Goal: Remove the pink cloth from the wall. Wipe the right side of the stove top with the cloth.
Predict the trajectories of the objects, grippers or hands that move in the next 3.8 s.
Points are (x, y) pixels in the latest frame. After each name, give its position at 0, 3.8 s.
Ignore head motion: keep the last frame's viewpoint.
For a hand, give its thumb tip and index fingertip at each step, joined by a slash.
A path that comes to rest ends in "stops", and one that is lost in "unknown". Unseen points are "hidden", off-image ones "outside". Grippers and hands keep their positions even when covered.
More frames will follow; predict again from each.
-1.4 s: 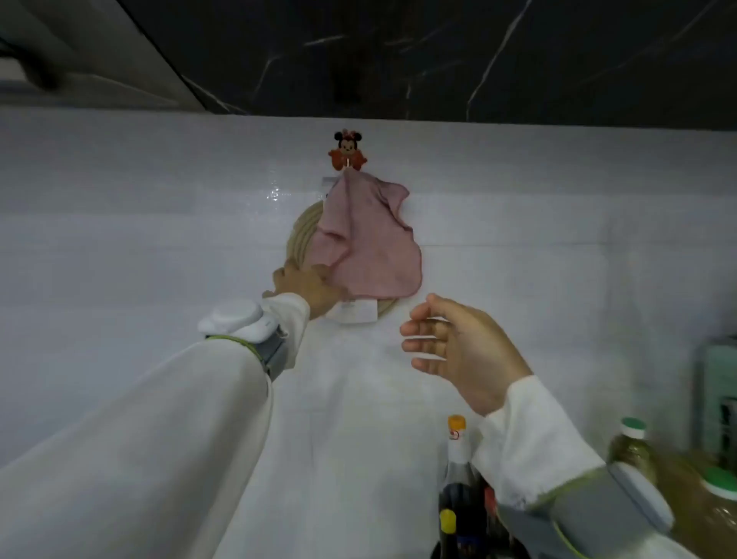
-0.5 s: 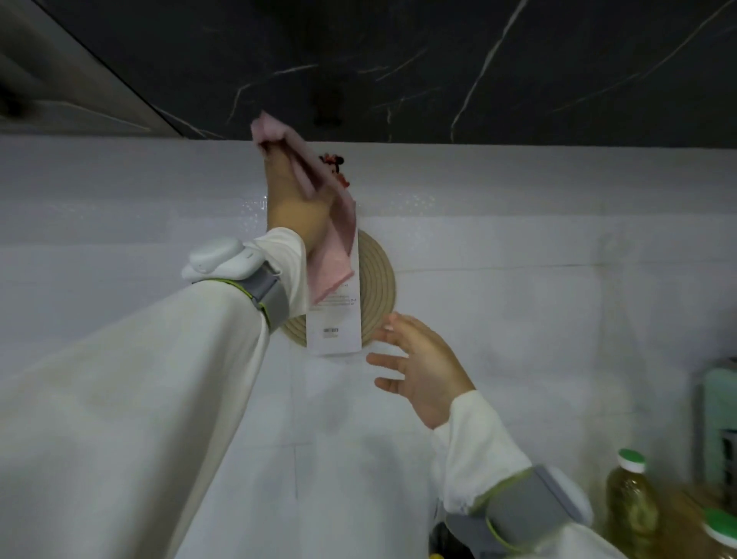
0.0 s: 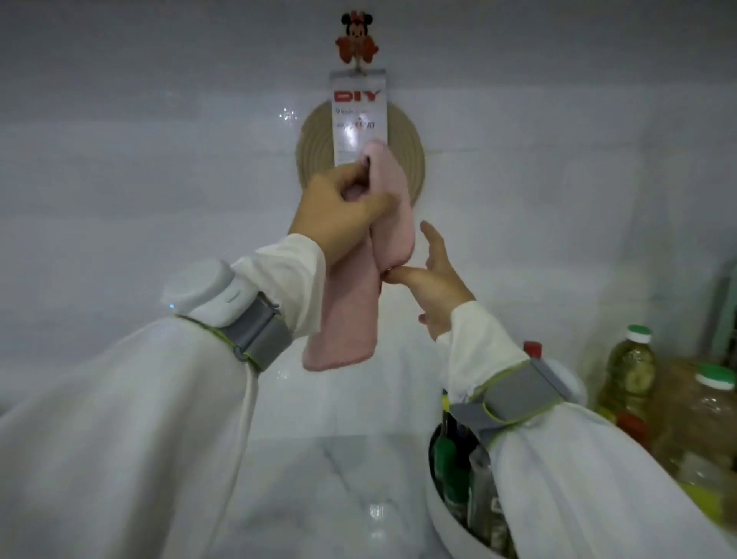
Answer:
right hand: (379, 269)/(406, 220) outside

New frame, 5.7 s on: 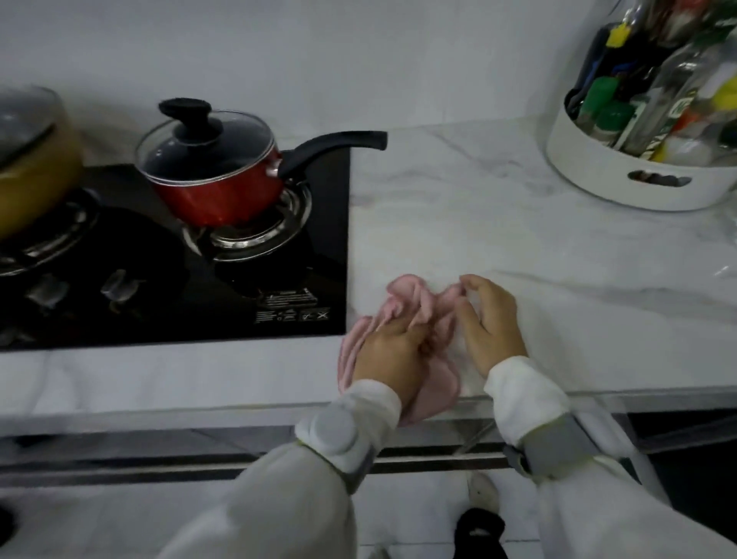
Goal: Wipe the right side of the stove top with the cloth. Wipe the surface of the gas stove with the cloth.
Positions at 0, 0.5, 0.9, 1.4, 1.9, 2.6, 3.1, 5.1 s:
pink cloth: (409, 328) (309, 296) (263, 320) (287, 311) (172, 312) (165, 248) (172, 252) hidden
left hand: (424, 337)/(433, 306) (327, 290)/(309, 266) (262, 312)/(255, 278) (287, 301)/(281, 273) (177, 317)/(188, 300) (150, 264)/(175, 227) (199, 270)/(210, 262) unknown
right hand: (458, 297)/(458, 282) (415, 318)/(427, 289) (390, 336)/(401, 302) (381, 330)/(389, 299) (173, 320)/(203, 289) (141, 318)/(177, 286) (124, 296)/(179, 278) unknown

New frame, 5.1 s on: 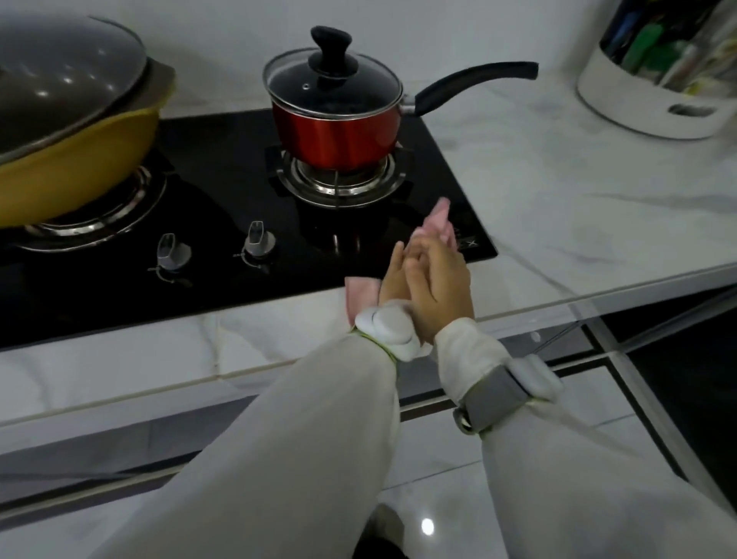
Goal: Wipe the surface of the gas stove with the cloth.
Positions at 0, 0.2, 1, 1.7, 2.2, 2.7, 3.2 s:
pink cloth: hidden (350, 275) (119, 318) outside (80, 297) outside outside

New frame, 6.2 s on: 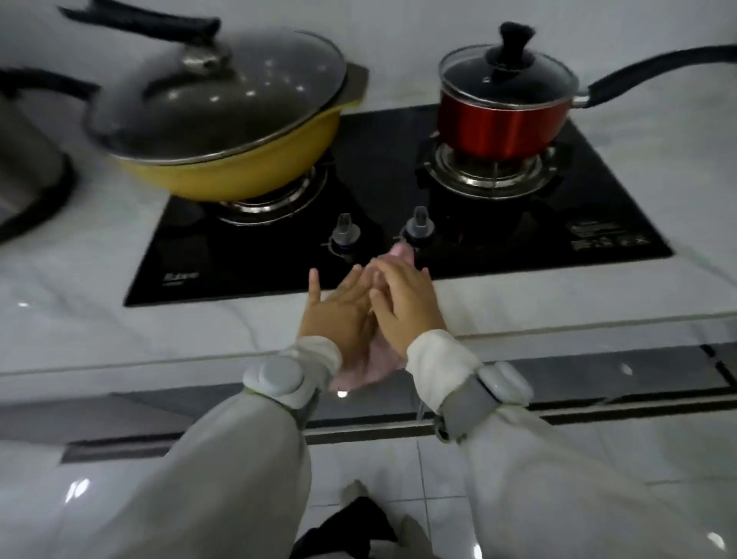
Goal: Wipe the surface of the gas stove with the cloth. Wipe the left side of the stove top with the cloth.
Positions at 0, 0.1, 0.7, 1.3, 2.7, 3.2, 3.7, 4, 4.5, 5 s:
pink cloth: (374, 323) (320, 324) (239, 295) (163, 256) (136, 203) (92, 255) (90, 297) (67, 302) outside outside
left hand: (371, 292)/(370, 252) (317, 291)/(315, 252) (224, 262)/(216, 238) (171, 238)/(176, 206) (119, 178)/(123, 173) (75, 242)/(69, 224) (77, 280)/(86, 255) (76, 293)/(56, 264) outside outside
right hand: (373, 288)/(369, 262) (338, 291)/(332, 262) (244, 284)/(238, 263) (136, 233)/(146, 230) (146, 218)/(144, 195) (108, 261)/(111, 232) (99, 286)/(105, 259) (58, 301)/(65, 279) (17, 299)/(27, 279) outside

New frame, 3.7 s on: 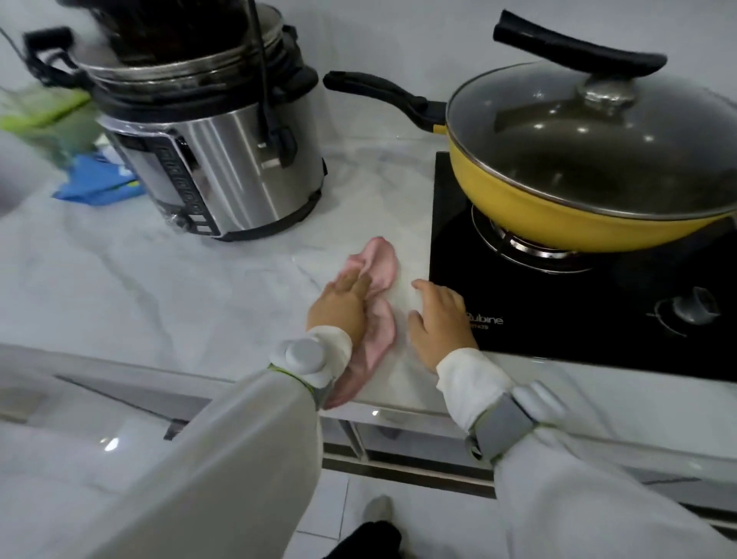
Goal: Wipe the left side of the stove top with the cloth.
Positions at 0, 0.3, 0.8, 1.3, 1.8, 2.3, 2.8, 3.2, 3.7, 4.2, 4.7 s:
pink cloth: (371, 313) (347, 314) (201, 305) (250, 317) (120, 271) (144, 279) (170, 288) (50, 265) (190, 283) (183, 270) (228, 307)
left hand: (370, 296)/(368, 267) (362, 307)/(340, 271) (207, 299)/(207, 251) (252, 320)/(256, 277) (119, 263)/(109, 247) unknown
right hand: (414, 312)/(414, 282) (384, 323)/(376, 296) (330, 308)/(330, 285) (254, 311)/(261, 303) (234, 319)/(255, 304) (244, 320)/(264, 297) (152, 280)/(155, 264) (142, 263)/(141, 262) (169, 259)/(164, 262) (235, 300)/(247, 292) (276, 322)/(294, 305)

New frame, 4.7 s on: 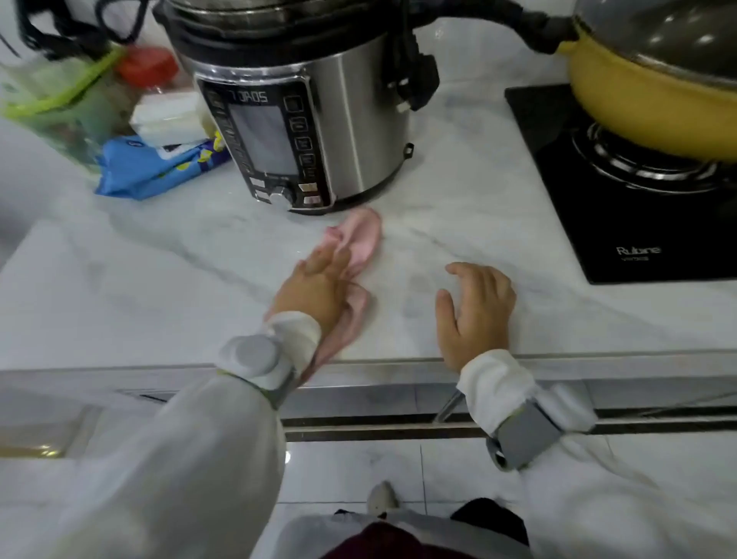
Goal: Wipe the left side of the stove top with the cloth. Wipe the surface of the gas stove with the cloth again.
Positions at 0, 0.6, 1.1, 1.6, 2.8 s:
pink cloth: (343, 288) (452, 236) (443, 273) (553, 259) (567, 317)
left hand: (349, 283)/(347, 246) (464, 249)/(455, 212) (446, 282)/(453, 243) (576, 255)/(557, 206) (603, 300)/(544, 273)
right hand: (444, 289)/(447, 270) (453, 283)/(462, 256) (478, 286)/(470, 270) (664, 268)/(628, 251) outside/(729, 227)

